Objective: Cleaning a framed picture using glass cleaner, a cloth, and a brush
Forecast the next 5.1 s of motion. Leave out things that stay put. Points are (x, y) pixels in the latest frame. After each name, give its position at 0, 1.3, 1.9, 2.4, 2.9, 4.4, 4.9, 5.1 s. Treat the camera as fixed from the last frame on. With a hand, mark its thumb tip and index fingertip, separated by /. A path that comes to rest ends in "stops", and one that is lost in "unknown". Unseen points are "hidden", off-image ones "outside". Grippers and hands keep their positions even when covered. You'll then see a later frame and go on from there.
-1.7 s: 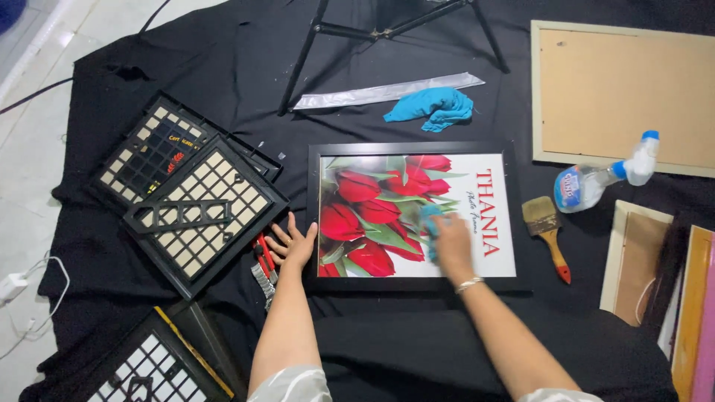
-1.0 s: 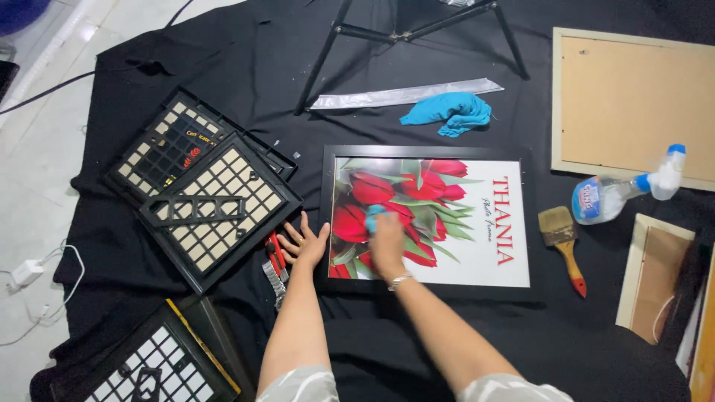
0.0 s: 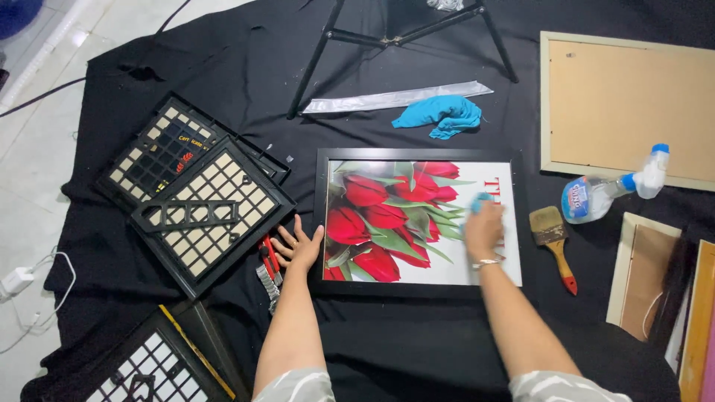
small blue wiping cloth: (480, 204) (482, 190) (338, 198) (502, 189) (381, 182) (470, 165) (344, 167) (333, 166)
right hand: (473, 215)/(478, 207) (476, 199)/(480, 192) (348, 206)/(342, 199) (500, 201)/(504, 186) (380, 198)/(384, 181) (461, 180)/(468, 170) (346, 186)/(344, 169) (340, 181)/(333, 165)

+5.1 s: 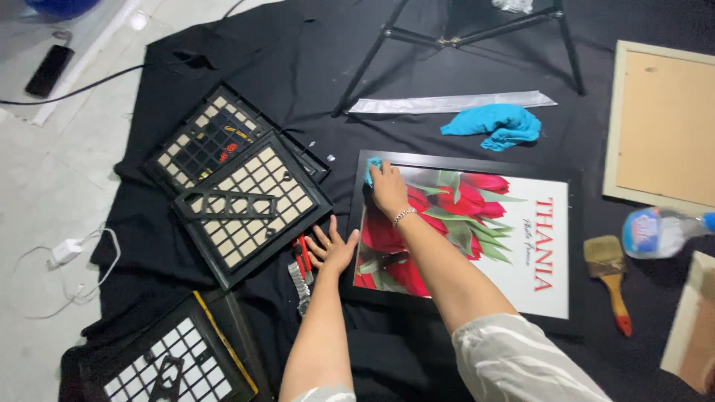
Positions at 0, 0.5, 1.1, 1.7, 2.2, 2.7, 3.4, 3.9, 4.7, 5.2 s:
small blue wiping cloth: (373, 170) (485, 183) (547, 191) (390, 172) (412, 183) (555, 194) (500, 191) (368, 198) (557, 229) (396, 212)
right hand: (378, 186)/(373, 169) (485, 200)/(487, 180) (536, 198)/(550, 188) (383, 192)/(393, 172) (414, 204)/(411, 178) (548, 203)/(558, 188) (489, 204)/(503, 189) (369, 220)/(369, 194) (543, 244)/(560, 229) (389, 235)/(399, 211)

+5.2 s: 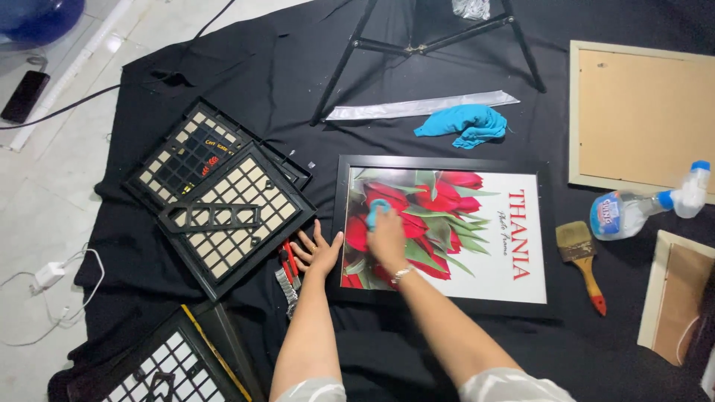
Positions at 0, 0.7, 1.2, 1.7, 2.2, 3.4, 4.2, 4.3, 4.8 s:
small blue wiping cloth: (378, 211) (489, 228) (481, 230) (350, 232) (457, 237) (347, 246) (501, 256) (534, 260) (456, 254)
right hand: (373, 234)/(381, 210) (483, 249)/(489, 227) (468, 247)/(483, 228) (350, 256)/(353, 227) (459, 260)/(460, 236) (349, 268)/(353, 240) (504, 277)/(503, 254) (531, 281)/(533, 257) (452, 278)/(460, 252)

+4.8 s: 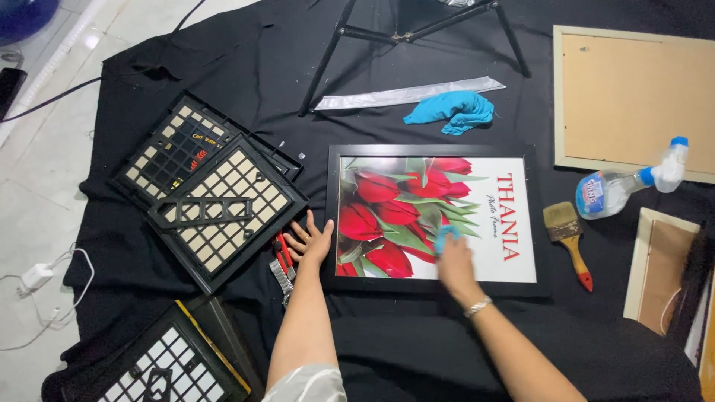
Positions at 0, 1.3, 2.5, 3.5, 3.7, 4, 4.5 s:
small blue wiping cloth: (446, 237) (511, 246) (348, 249) (521, 258) (519, 252) (431, 246) (340, 255)
right hand: (443, 260)/(450, 235) (525, 262)/(518, 247) (358, 262)/(353, 251) (519, 274)/(530, 257) (514, 268)/(530, 256) (428, 266)/(435, 250) (349, 264)/(341, 263)

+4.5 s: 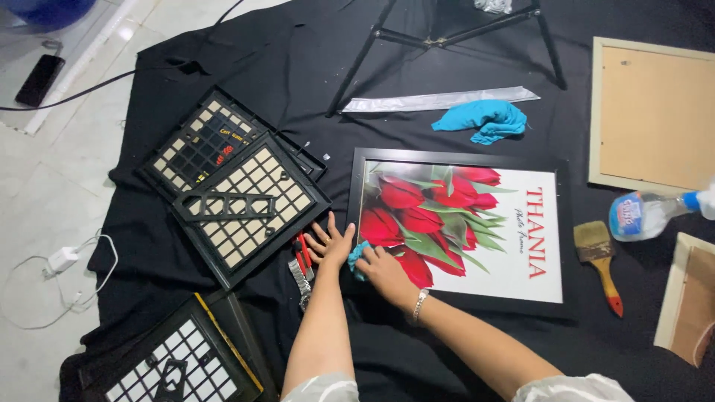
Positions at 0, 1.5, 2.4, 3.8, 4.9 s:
small blue wiping cloth: (359, 258) (381, 211) (397, 273) (445, 207) (476, 214)
right hand: (367, 268)/(359, 266) (400, 221)/(384, 214) (420, 282)/(399, 274) (463, 216)/(447, 210) (495, 230)/(478, 216)

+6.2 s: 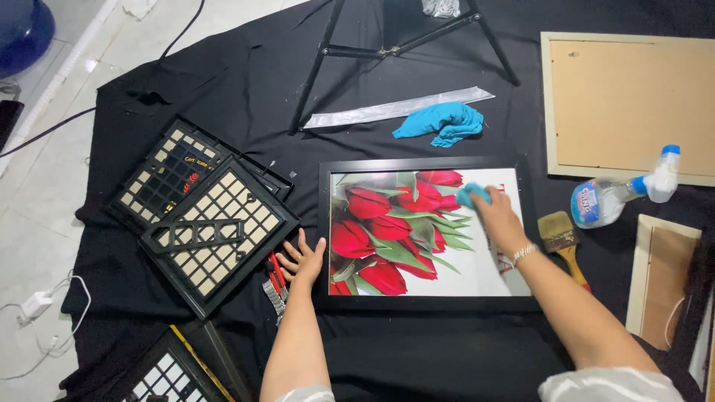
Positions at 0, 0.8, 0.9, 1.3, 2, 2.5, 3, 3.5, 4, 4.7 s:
small blue wiping cloth: (471, 197) (488, 274) (484, 266) (492, 188) (508, 223) (497, 278) (384, 276) (339, 278) (335, 286) (350, 309)
left hand: (322, 239)/(300, 232) (322, 238)/(300, 232) (322, 239)/(300, 232) (321, 239)/(298, 233) (322, 239)/(300, 233) (322, 238)/(300, 231) (322, 239)/(300, 232) (321, 255)/(313, 249) (368, 285)/(363, 274) (398, 387)/(401, 375)
right hand: (486, 212)/(471, 197) (507, 290)/(486, 276) (507, 279)/(487, 269) (502, 205)/(497, 189) (513, 240)/(514, 226) (513, 288)/(503, 278) (395, 291)/(388, 276) (345, 283)/(345, 250) (450, 249)/(447, 237) (533, 285)/(523, 276)

